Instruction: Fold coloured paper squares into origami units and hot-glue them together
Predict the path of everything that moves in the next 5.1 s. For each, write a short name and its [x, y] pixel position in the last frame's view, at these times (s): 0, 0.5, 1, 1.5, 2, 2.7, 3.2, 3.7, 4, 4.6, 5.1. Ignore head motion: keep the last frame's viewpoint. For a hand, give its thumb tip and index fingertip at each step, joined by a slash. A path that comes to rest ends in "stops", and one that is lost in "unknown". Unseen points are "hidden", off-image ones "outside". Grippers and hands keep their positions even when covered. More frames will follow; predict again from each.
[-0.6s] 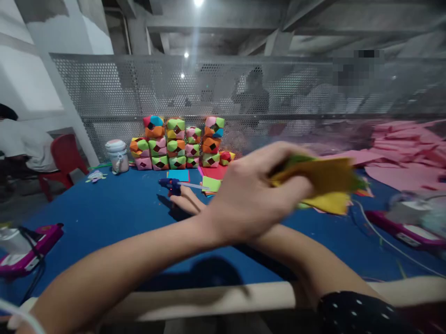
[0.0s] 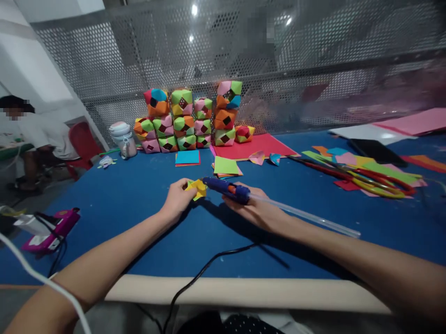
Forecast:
yellow and green origami unit: [197, 188] [202, 193] [203, 197] stops
blue hot glue gun: [229, 189] [234, 194] [229, 200] [229, 200] [229, 200] [230, 200] [230, 200] [232, 198] stops
left hand: [198, 191]/[198, 188] [200, 195]/[198, 192] [203, 198]/[202, 196] stops
right hand: [228, 200]/[228, 201] [230, 206]/[233, 208] [228, 209]/[231, 212] [229, 209]/[232, 212] [231, 209]/[232, 212] [230, 209]/[233, 213] [230, 209]/[233, 212] [231, 209]/[234, 211] [231, 208]/[235, 210] [231, 209]/[232, 212] [233, 209]/[236, 212]

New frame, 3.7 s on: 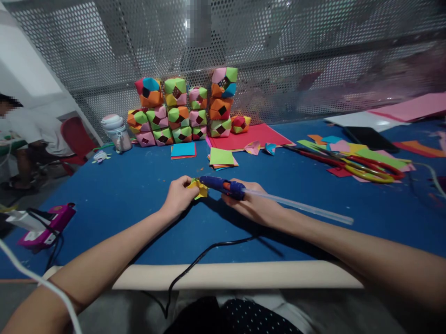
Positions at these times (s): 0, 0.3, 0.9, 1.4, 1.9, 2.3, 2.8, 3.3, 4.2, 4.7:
yellow and green origami unit: [199, 188] [198, 187] [200, 189] [200, 190] [198, 189] [199, 189] [214, 203] [222, 205] [220, 202] [221, 208]
blue hot glue gun: [225, 186] [227, 186] [225, 188] [226, 188] [232, 180] [228, 176] stops
left hand: [199, 190]/[196, 190] [198, 189]/[196, 189] [199, 190]/[197, 190] [199, 190]/[198, 190] [196, 190]/[196, 188] [201, 192]/[198, 191] [217, 205]/[212, 202] [222, 203]/[218, 198] [219, 199]/[215, 197] [221, 196]/[217, 201]
right hand: [225, 198]/[228, 199] [225, 197]/[229, 199] [225, 198]/[226, 201] [227, 198]/[230, 200] [230, 191]/[233, 196] [224, 184]/[235, 191] [228, 201]/[227, 198] [227, 199]/[226, 201] [227, 201]/[224, 199] [230, 203]/[225, 206]

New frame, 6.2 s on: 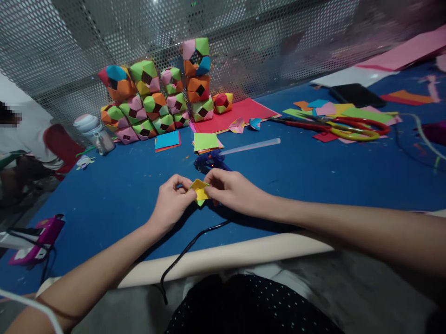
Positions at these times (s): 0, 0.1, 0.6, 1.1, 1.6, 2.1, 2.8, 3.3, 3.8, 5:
yellow and green origami unit: [200, 191] [204, 194] [205, 200] [195, 190] [196, 191] [199, 194] [183, 183] stops
blue hot glue gun: [210, 162] [210, 162] [210, 162] [210, 162] [210, 162] [210, 162] [211, 161] [206, 174] stops
left hand: [195, 193]/[191, 192] [199, 198]/[193, 194] [203, 192]/[199, 197] [192, 187]/[188, 188] [196, 190]/[189, 191] [200, 189]/[197, 190] [184, 183]/[180, 181] [184, 184]/[181, 184] stops
right hand: [206, 189]/[207, 191] [208, 185]/[207, 189] [206, 189]/[205, 194] [220, 178]/[239, 188] [205, 190]/[215, 194] [204, 188]/[211, 197] [210, 171]/[213, 173] [204, 186]/[204, 185] [208, 190]/[209, 185] [210, 188]/[212, 186]

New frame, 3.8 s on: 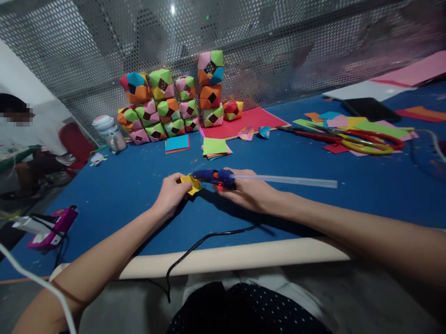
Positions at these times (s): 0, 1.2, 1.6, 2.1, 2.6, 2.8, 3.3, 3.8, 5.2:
yellow and green origami unit: [192, 185] [194, 186] [194, 185] [194, 185] [196, 185] [198, 187] [209, 196] [209, 194] [205, 191]
blue hot glue gun: [216, 177] [218, 176] [218, 175] [222, 172] [224, 163] stops
left hand: [192, 185]/[190, 185] [193, 186]/[191, 185] [193, 187]/[192, 185] [192, 186]/[191, 185] [198, 183]/[193, 184] [201, 186]/[195, 186] [211, 193]/[206, 192] [208, 186]/[205, 186] [199, 189]/[196, 187]
right hand: [216, 191]/[217, 186] [219, 189]/[220, 188] [218, 189]/[220, 188] [220, 184]/[220, 185] [222, 172]/[238, 179] [233, 182]/[254, 189] [215, 187]/[217, 189] [217, 187]/[214, 186] [213, 186]/[216, 191]

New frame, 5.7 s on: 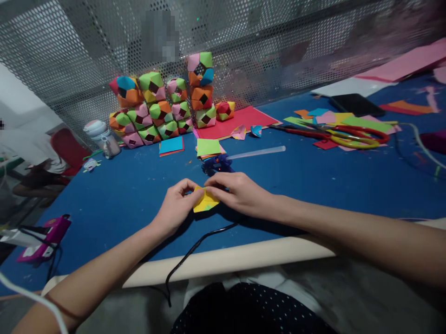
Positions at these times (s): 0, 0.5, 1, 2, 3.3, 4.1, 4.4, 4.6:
yellow and green origami unit: [205, 199] [193, 187] [189, 186] [188, 188] [186, 185] [197, 193] [204, 194] [203, 194]
blue hot glue gun: [217, 165] [217, 165] [217, 163] [214, 181] [218, 167] stops
left hand: [203, 190]/[200, 194] [192, 183]/[189, 185] [189, 183]/[190, 184] [185, 186]/[186, 186] [184, 183]/[184, 182] [197, 188]/[193, 187] [201, 190]/[198, 189] [200, 188]/[198, 188]
right hand: [209, 188]/[206, 192] [230, 182]/[246, 183] [218, 175]/[219, 181] [216, 193]/[218, 190] [215, 178]/[217, 180] [208, 190]/[212, 186] stops

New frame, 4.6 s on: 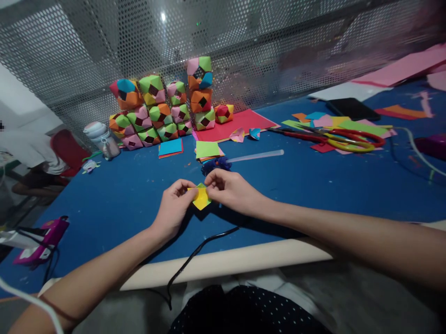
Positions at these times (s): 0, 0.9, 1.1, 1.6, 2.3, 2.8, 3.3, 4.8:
yellow and green origami unit: [201, 197] [203, 200] [203, 202] [198, 199] [202, 213] [205, 208] [209, 212] [257, 137]
left hand: [198, 191]/[196, 190] [200, 194]/[201, 194] [202, 195]/[202, 194] [196, 191]/[196, 193] [202, 204]/[202, 207] [203, 199]/[203, 203] [209, 201]/[208, 206] [189, 174]/[193, 185]
right hand: [208, 191]/[207, 189] [206, 195]/[207, 192] [208, 195]/[208, 193] [205, 189]/[205, 193] [207, 200]/[208, 206] [211, 195]/[210, 200] [218, 198]/[216, 202] [244, 179]/[240, 174]

